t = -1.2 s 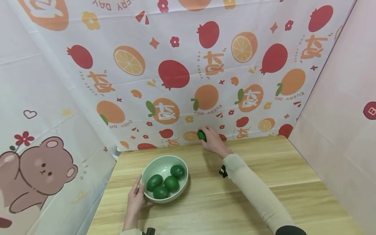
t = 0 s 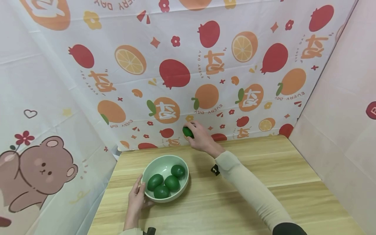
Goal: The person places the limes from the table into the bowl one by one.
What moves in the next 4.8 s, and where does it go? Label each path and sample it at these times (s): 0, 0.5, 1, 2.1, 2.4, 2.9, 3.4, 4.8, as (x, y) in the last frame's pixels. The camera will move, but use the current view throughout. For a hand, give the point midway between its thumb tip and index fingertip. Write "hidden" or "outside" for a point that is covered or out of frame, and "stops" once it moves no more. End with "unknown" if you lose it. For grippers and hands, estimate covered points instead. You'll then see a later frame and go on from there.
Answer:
green lime: (188, 132) (180, 136) (174, 141) (168, 155) (167, 158) (165, 162) (164, 163) (164, 167)
right hand: (175, 132) (168, 135) (162, 142) (156, 155) (155, 158) (153, 163) (151, 164) (151, 167)

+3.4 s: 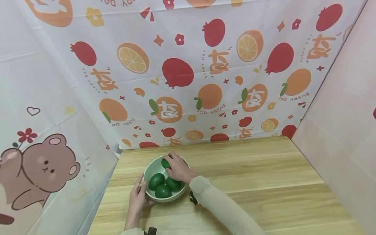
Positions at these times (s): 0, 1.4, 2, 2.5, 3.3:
green lime: (166, 163) (166, 167) (166, 168) (166, 170) (168, 172)
right hand: (153, 164) (152, 167) (152, 168) (153, 171) (154, 172)

